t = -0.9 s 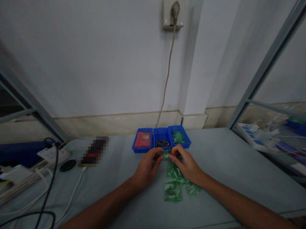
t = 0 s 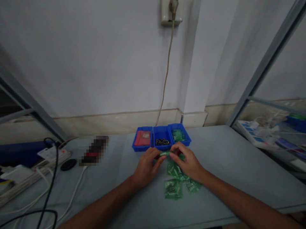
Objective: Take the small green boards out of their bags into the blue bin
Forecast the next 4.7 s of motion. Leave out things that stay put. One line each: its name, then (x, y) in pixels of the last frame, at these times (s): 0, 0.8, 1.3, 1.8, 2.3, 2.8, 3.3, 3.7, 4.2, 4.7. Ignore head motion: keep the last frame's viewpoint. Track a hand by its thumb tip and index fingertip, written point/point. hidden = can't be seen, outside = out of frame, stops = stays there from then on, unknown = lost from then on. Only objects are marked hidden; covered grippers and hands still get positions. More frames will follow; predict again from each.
right hand: (171, 154)/(171, 153) (169, 158)/(168, 155) (169, 159)/(168, 158) (168, 158)/(170, 161) (169, 157)/(169, 160) (169, 157)/(168, 158) (169, 157)/(168, 154) (169, 157)/(169, 148) (171, 155)/(168, 155) (171, 154)/(168, 153)

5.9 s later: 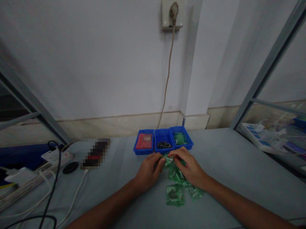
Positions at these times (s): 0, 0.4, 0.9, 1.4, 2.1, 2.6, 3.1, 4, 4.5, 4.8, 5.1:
left hand: (164, 159)/(162, 168) (164, 161)/(165, 153) (165, 165)/(169, 156) (164, 160)/(166, 158) (161, 159)/(166, 151) (165, 161)/(169, 155) (166, 160)/(168, 158) (164, 159)/(163, 149) (161, 158)/(166, 148) (165, 163)/(168, 154) (166, 161)/(168, 156)
right hand: (174, 159)/(168, 158) (172, 158)/(176, 165) (172, 157)/(177, 165) (172, 159)/(170, 159) (175, 155)/(171, 154) (175, 154)/(170, 157) (173, 156)/(171, 156) (173, 157)/(171, 157) (174, 156)/(172, 154) (173, 156)/(171, 156) (176, 154)/(171, 157)

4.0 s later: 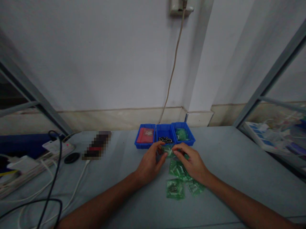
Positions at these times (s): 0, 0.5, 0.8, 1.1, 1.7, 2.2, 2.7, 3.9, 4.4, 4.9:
left hand: (165, 154)/(164, 144) (162, 153)/(167, 143) (166, 158)/(170, 149) (167, 156)/(169, 151) (166, 155)/(166, 151) (165, 154)/(165, 144) (165, 156)/(167, 146) (164, 155)/(169, 148) (165, 156)/(169, 148) (168, 157)/(170, 152)
right hand: (175, 152)/(172, 152) (175, 152)/(173, 149) (175, 152)/(172, 151) (178, 150)/(173, 152) (175, 156)/(175, 143) (175, 156)/(171, 154) (177, 150)/(178, 147) (179, 154)/(174, 152) (177, 154)/(173, 151) (177, 152)/(173, 147)

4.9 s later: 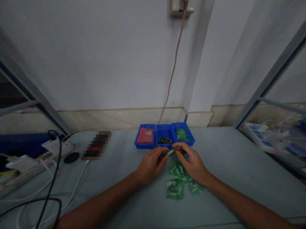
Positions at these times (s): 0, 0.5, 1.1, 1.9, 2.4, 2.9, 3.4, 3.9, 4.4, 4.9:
left hand: (167, 157)/(169, 152) (166, 156)/(168, 154) (164, 154)/(164, 141) (166, 155)/(167, 151) (163, 150)/(162, 157) (164, 151)/(164, 157) (162, 151)/(163, 160) (162, 153)/(167, 155) (166, 156)/(168, 153) (167, 155)/(164, 159)

